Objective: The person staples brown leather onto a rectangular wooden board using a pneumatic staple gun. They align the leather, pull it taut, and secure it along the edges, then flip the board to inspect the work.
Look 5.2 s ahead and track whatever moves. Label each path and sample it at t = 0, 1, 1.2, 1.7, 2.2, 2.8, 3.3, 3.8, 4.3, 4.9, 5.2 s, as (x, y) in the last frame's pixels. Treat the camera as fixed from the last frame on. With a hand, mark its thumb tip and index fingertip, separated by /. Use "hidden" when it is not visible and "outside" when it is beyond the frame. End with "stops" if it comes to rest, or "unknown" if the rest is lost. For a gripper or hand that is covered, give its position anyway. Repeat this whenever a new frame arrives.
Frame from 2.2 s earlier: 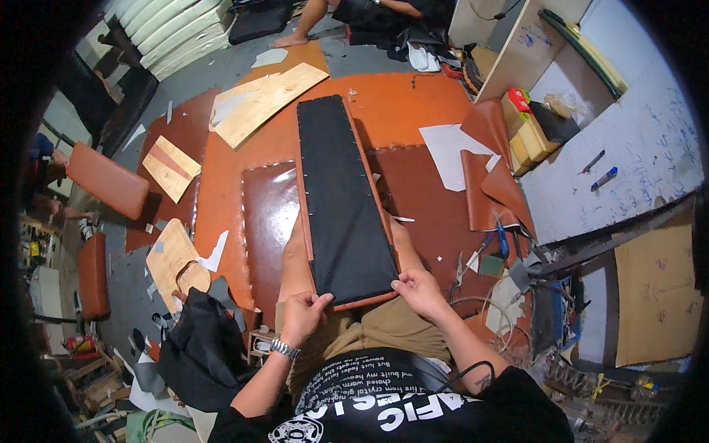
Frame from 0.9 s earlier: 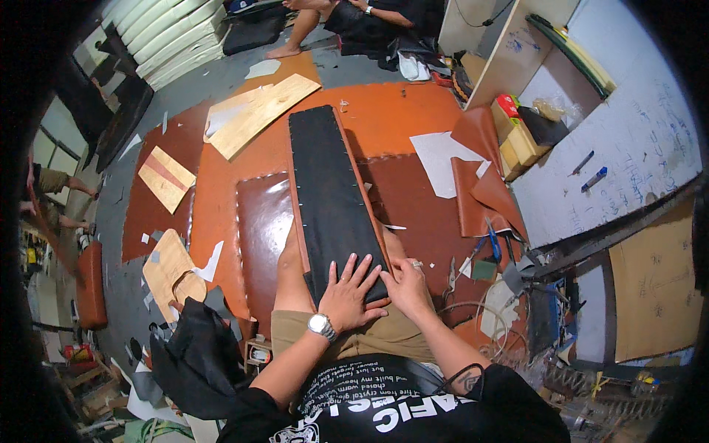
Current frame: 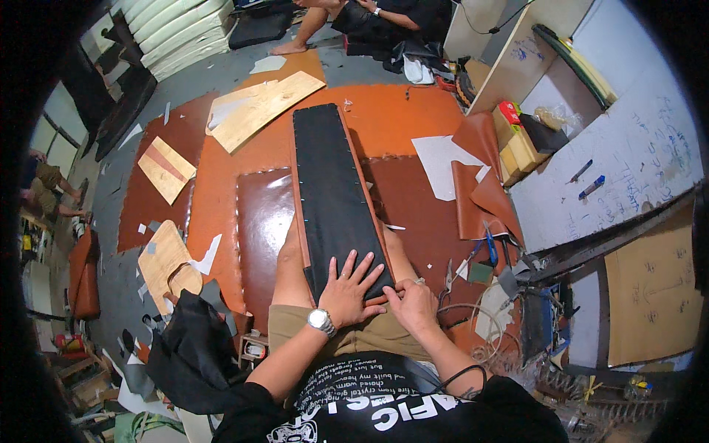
yellow pneumatic staple gun: hidden hidden hidden hidden hidden (392, 206) (400, 239) (412, 271) (418, 290) (395, 295) (372, 300)
right hand: (386, 290)/(398, 291) (384, 289)/(395, 299) (388, 286)/(410, 294) (429, 323)/(433, 325) (431, 317)/(432, 315) (388, 217)/(395, 222) (397, 247)/(408, 252) (406, 283)/(418, 282) (413, 307)/(422, 304) (397, 314)/(409, 299) (377, 319)/(391, 300)

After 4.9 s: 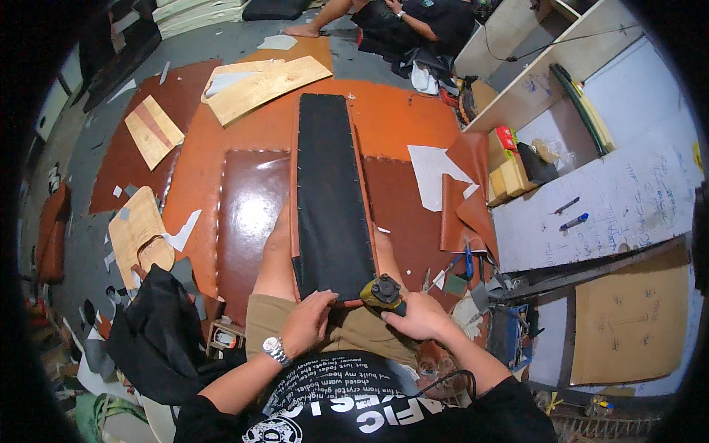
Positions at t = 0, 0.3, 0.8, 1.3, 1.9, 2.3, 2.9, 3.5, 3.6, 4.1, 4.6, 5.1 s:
yellow pneumatic staple gun: (384, 298) (362, 300) (363, 248) (363, 248) (363, 248) (363, 248) (363, 248) (360, 246) (359, 246) (357, 296) (333, 292) (382, 273)
left hand: (328, 311)/(333, 296) (315, 306)/(317, 293) (289, 284)/(293, 286) (308, 265)/(304, 276) (312, 262)/(304, 270) (307, 273)/(299, 278) (296, 276)/(313, 249) (305, 313)/(310, 300) (307, 314)/(310, 300) (312, 312)/(314, 298) (313, 312)/(304, 281) (317, 270)/(306, 266)
right hand: (384, 317)/(394, 303) (364, 320)/(376, 302) (338, 297)/(341, 274) (314, 306)/(313, 291) (314, 304)/(313, 293) (313, 305)/(311, 298) (309, 311)/(306, 302) (367, 280)/(369, 242) (368, 275)/(370, 239) (365, 320)/(362, 303) (347, 314)/(351, 297) (380, 292)/(381, 279)

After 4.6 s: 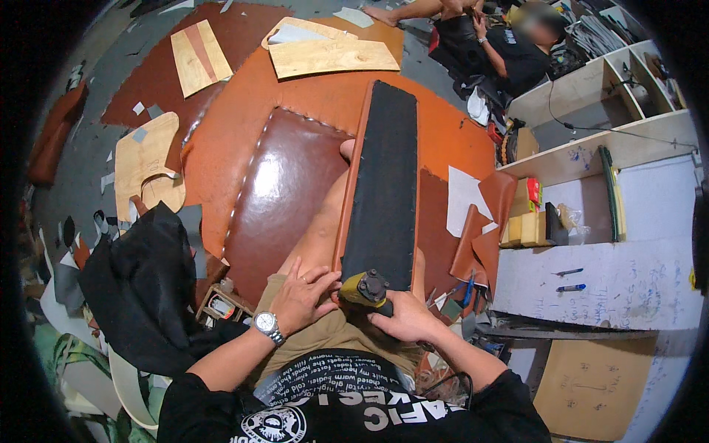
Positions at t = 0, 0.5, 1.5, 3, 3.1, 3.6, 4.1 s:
yellow pneumatic staple gun: (368, 295) (414, 287) (405, 282) (392, 248) (383, 231) (382, 245) (373, 275)
left hand: (335, 306)/(337, 274) (350, 266)/(338, 257) (348, 243)/(339, 208) (343, 263)/(324, 252) (343, 270)/(323, 254) (339, 263)/(331, 261) (329, 255)/(325, 256)
right hand: (374, 319)/(376, 301) (405, 304)/(406, 291) (395, 300)/(397, 292) (383, 261)/(386, 256) (375, 244)/(380, 249) (376, 262)/(382, 256) (372, 294)/(375, 281)

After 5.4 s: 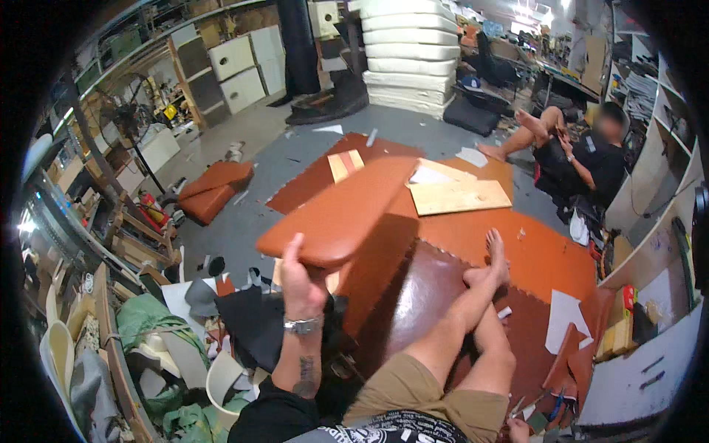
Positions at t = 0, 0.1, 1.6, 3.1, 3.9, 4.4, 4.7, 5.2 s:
brown leather upholstered board with black backing: (341, 213) (325, 201) (227, 179) stops
white-backed leather sheet: (566, 319) (566, 319) (566, 319) (564, 318) (565, 317) (536, 281) (472, 257) (449, 253)
left hand: (311, 239)/(318, 230) (274, 222)/(282, 212) (359, 322)/(356, 304) (389, 307)/(376, 294) (390, 307)/(380, 294) (399, 303)/(387, 291) (380, 307)/(364, 296) (357, 295)/(350, 297)
right hand: (505, 414)/(500, 419) (503, 409)/(498, 414) (509, 395)/(504, 397) (531, 351)/(546, 349) (531, 348)/(547, 346) (496, 301)/(499, 293) (458, 268)/(459, 258) (448, 303)/(474, 287)

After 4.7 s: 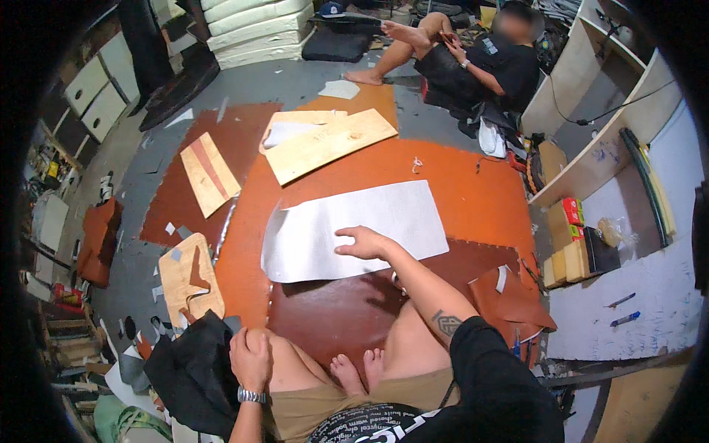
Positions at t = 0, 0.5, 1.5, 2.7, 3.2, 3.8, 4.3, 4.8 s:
white-backed leather sheet: (354, 229) (330, 226) (330, 226) (330, 226) (330, 226) (322, 220) (321, 220) (308, 243)
long plywood board marked 208: (330, 145) (330, 145) (319, 148) (288, 221) (350, 261) stops
small brown and white leather scrap: (417, 289) (417, 289) (417, 289) (423, 293) (480, 313) stops
left hand: (262, 338)/(244, 329) (239, 327)/(237, 327) (292, 166)/(296, 168) (162, 289)/(170, 280) (237, 282)/(238, 290) (247, 284)/(234, 288) (263, 286)/(261, 293) (229, 346)/(231, 348)
right hand: (337, 254)/(337, 235) (349, 283)/(376, 250) (344, 292)/(379, 256) (435, 294)/(441, 290) (389, 354)/(402, 341) (380, 359)/(387, 344) (451, 282)/(464, 270) (453, 289)/(462, 286)

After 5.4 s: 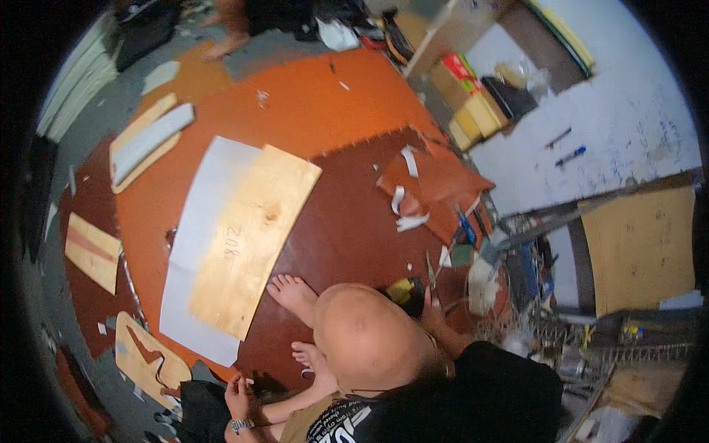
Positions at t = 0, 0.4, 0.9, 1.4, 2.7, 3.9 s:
left hand: (241, 379)/(240, 376) (254, 385)/(249, 379) outside/(450, 442) (494, 441)/(496, 426) (357, 418)/(344, 395) outside
right hand: (408, 313)/(430, 284) (400, 291)/(418, 258) (456, 223)/(432, 167) unknown

